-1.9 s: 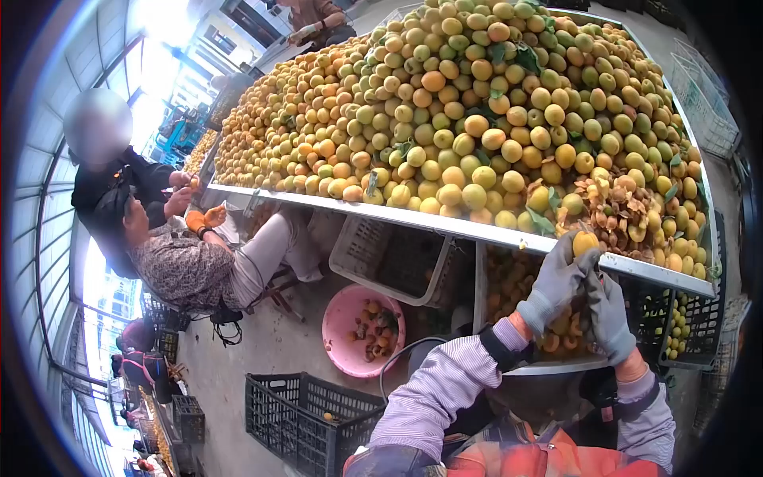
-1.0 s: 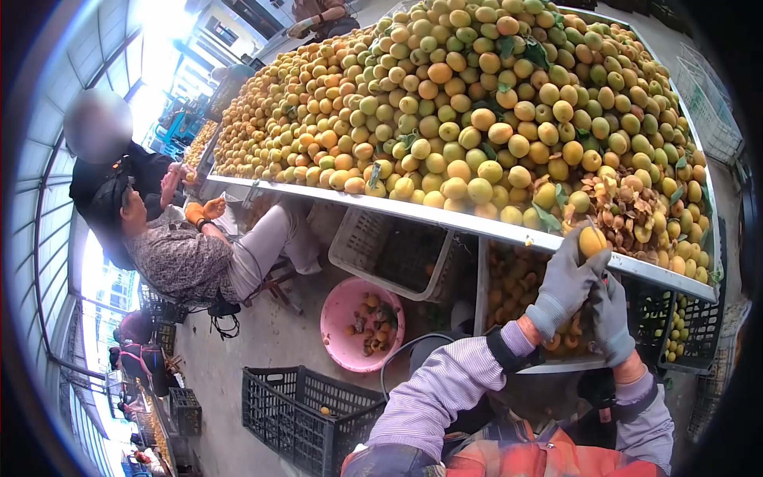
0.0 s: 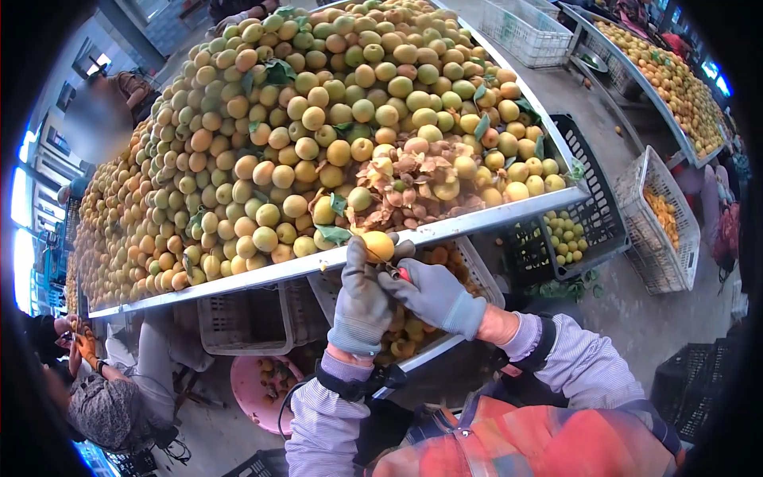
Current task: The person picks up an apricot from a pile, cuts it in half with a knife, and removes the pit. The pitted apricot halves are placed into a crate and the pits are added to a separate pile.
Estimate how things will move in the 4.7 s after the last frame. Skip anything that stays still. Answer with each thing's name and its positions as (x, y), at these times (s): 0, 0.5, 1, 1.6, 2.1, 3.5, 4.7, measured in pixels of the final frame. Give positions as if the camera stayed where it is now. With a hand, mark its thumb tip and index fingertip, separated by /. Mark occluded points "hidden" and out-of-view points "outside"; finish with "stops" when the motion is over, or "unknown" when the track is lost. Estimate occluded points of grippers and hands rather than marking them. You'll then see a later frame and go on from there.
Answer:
red-handled curved knife: (393, 270) (400, 265) (397, 265) (408, 260) (435, 226) (478, 195) (478, 187)
orange-yellow apricot: (377, 247) (379, 248) (381, 249) (361, 266) (412, 272) (411, 301) (435, 284)
left hand: (350, 240)/(391, 237) (365, 249)/(375, 239) (360, 243)/(389, 244) (346, 269)/(364, 252) (400, 287)/(406, 263) (416, 305)/(406, 294) (445, 290)/(433, 263)
right hand: (386, 281)/(402, 282) (393, 278)/(410, 276) (388, 280)/(399, 280) (392, 284)/(401, 280) (420, 262)/(407, 265) (455, 219)/(442, 227) (452, 189)/(430, 207)

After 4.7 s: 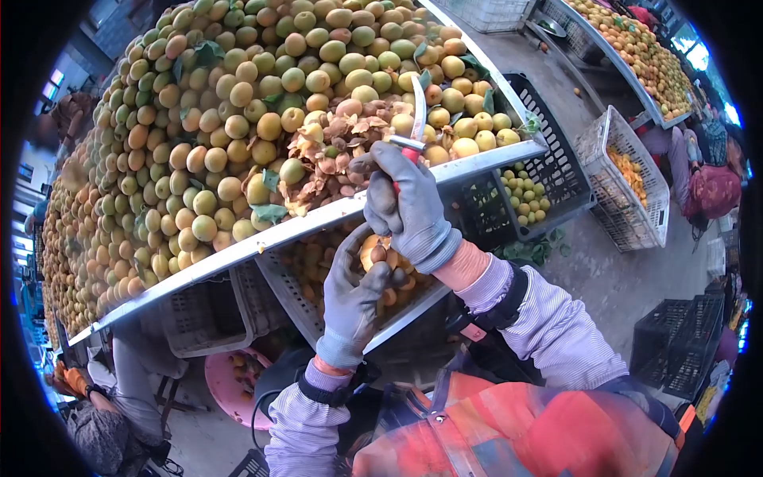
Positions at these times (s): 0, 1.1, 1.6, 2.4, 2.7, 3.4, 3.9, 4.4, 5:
red-handled curved knife: (412, 141) (441, 110) (362, 154) (350, 186) (353, 184) (346, 193) (318, 211) (331, 201) (347, 171)
orange-yellow apricot: (377, 254) (333, 270) hidden hidden hidden hidden hidden hidden hidden
yellow-green apricot: (259, 188) (259, 188) (259, 188) (262, 184) (236, 172) (222, 164) (251, 166) (251, 172) (243, 178)
left hand: (387, 260)/(374, 232) (339, 266)/(338, 244) (220, 232)/(205, 215) (270, 200)/(250, 177) (244, 173)/(232, 163) (190, 167)/(226, 158) (220, 173)/(260, 160) (220, 177)/(265, 160) (215, 180)/(238, 162)
right hand: (383, 146)/(359, 169) (415, 111)/(398, 131) (351, 171)/(360, 189) (337, 197)/(353, 212) (340, 194)/(354, 212) (335, 207)/(347, 223) (314, 233)/(327, 247) (322, 221)/(339, 241) (337, 186)/(349, 212)

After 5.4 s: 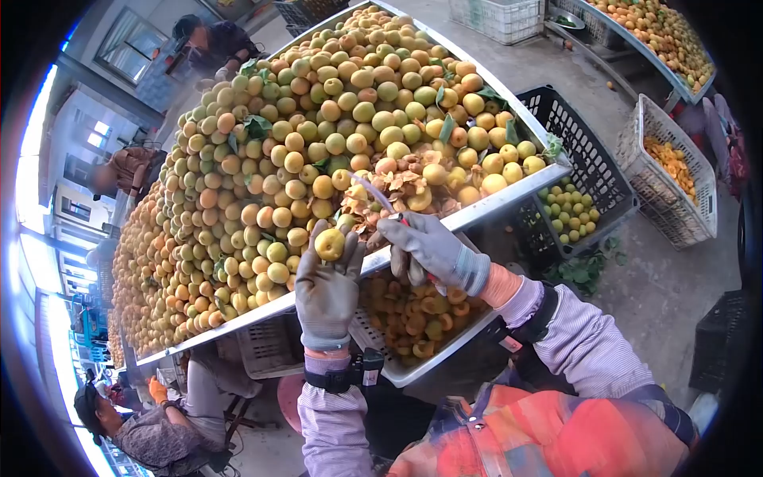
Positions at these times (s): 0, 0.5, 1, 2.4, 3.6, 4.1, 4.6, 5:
red-handled curved knife: (391, 211) (379, 243) (381, 259) (370, 267) (383, 272) (393, 271) (387, 274) (381, 275)
yellow-green apricot: (330, 244) (367, 264) (375, 275) (346, 271) (352, 267) (364, 260) (366, 265) (365, 269)
left hand: (304, 252)/(321, 226) (345, 261)/(368, 245) (354, 267)/(384, 260) (326, 265)/(354, 247) (333, 267)/(347, 241) (350, 262)/(371, 240) (348, 265)/(374, 249) (352, 264)/(373, 254)
right hand: (384, 222)/(394, 247) (384, 260)/(396, 267) (382, 277)/(388, 270) (383, 272)/(382, 295) (381, 284)/(395, 287) (388, 284)/(397, 282) (382, 287)/(398, 282) (377, 282)/(388, 307)

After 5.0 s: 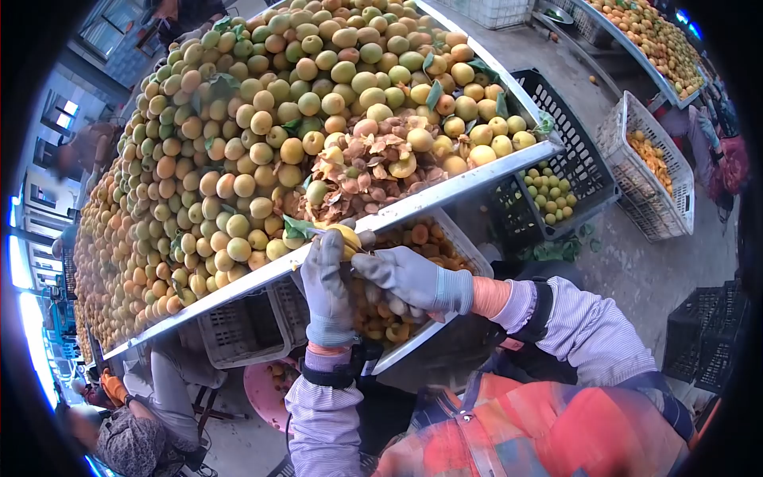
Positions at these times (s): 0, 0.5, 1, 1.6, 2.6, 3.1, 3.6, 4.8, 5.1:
red-handled curved knife: (361, 249) (374, 248) (382, 210) (383, 216) (377, 234) (446, 161) (425, 202) (370, 248) (349, 271)
yellow-green apricot: (342, 242) (336, 238) (371, 252) (371, 248) (332, 260) (397, 278) (401, 284) (359, 264) (362, 265)
left hand: (328, 236)/(350, 225) (325, 234)/(342, 212) (388, 261)/(364, 228) (361, 250)/(364, 225) (303, 243)/(342, 240) (376, 271)/(399, 249) (421, 281)/(410, 266) (322, 249)/(349, 243) (372, 233)/(380, 225)
right hand: (357, 257)/(368, 287) (361, 263)/(372, 278) (369, 229)/(360, 221) (371, 234)/(375, 241) (360, 262)/(371, 257) (418, 164)/(409, 211) (380, 228)/(374, 236) (357, 265)/(363, 244) (360, 276)/(364, 267)

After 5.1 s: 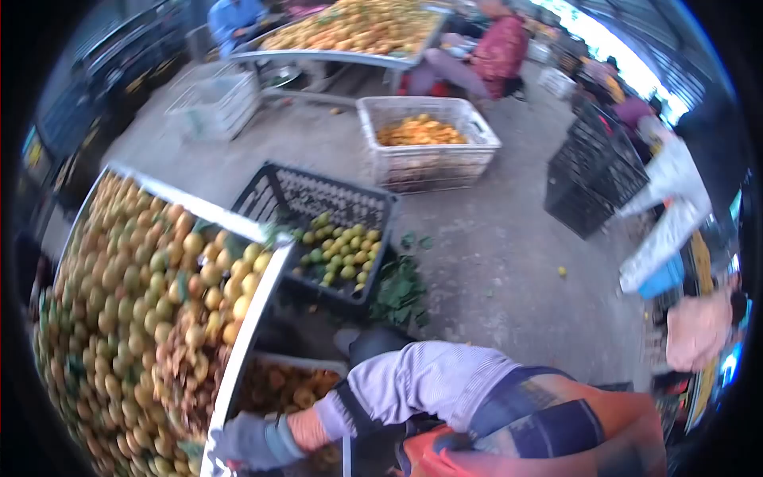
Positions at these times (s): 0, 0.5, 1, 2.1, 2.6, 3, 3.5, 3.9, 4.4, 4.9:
red-handled curved knife: (228, 463) (230, 456) (197, 399) (197, 302) (199, 302) (193, 315) (188, 358) (190, 375) (197, 391) (195, 409)
left hand: (236, 413)/(238, 402) (229, 439)/(234, 420) (242, 447)/(224, 440) (204, 365)/(176, 344) (190, 366)/(158, 343) (130, 368)/(123, 363) (112, 379)/(86, 373) (120, 391)/(99, 380) (160, 434)/(142, 419) (143, 421)/(121, 398)
right hand: (236, 461)/(234, 454) (241, 453)/(240, 444) (199, 422)/(210, 414) (183, 323)/(185, 321) (184, 321)/(187, 322) (183, 335)/(188, 338) (183, 376)/(192, 379) (187, 395)/(198, 395) (196, 408)/(207, 407) (195, 425)/(210, 424)

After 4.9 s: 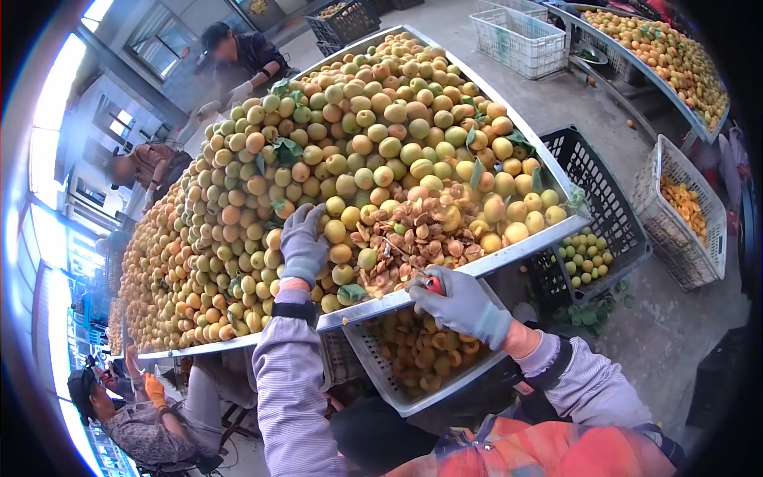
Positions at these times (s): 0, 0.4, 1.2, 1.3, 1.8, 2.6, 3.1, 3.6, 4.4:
red-handled curved knife: (423, 277) (424, 275) (407, 297) (407, 300) (410, 302) (412, 309) (411, 310) (409, 310) (405, 315)
pale yellow apricot: hidden (301, 222) (376, 289) (378, 291) (379, 294) (389, 296) stops
left hand: (324, 237)/(321, 207) (314, 232)/(298, 215) (372, 303)/(373, 270) (373, 305)/(375, 271) (370, 310)/(376, 272) (383, 303)/(394, 277) (385, 301)/(388, 279) (380, 299)/(389, 282) (377, 300)/(388, 278)
right hand: (413, 289)/(420, 297) (409, 289)/(414, 299) (402, 312)/(420, 324) (402, 315)/(419, 325) (405, 317)/(421, 324) (401, 321)/(409, 317) (400, 321)/(405, 314) (399, 321)/(406, 315) (394, 322)/(404, 329)

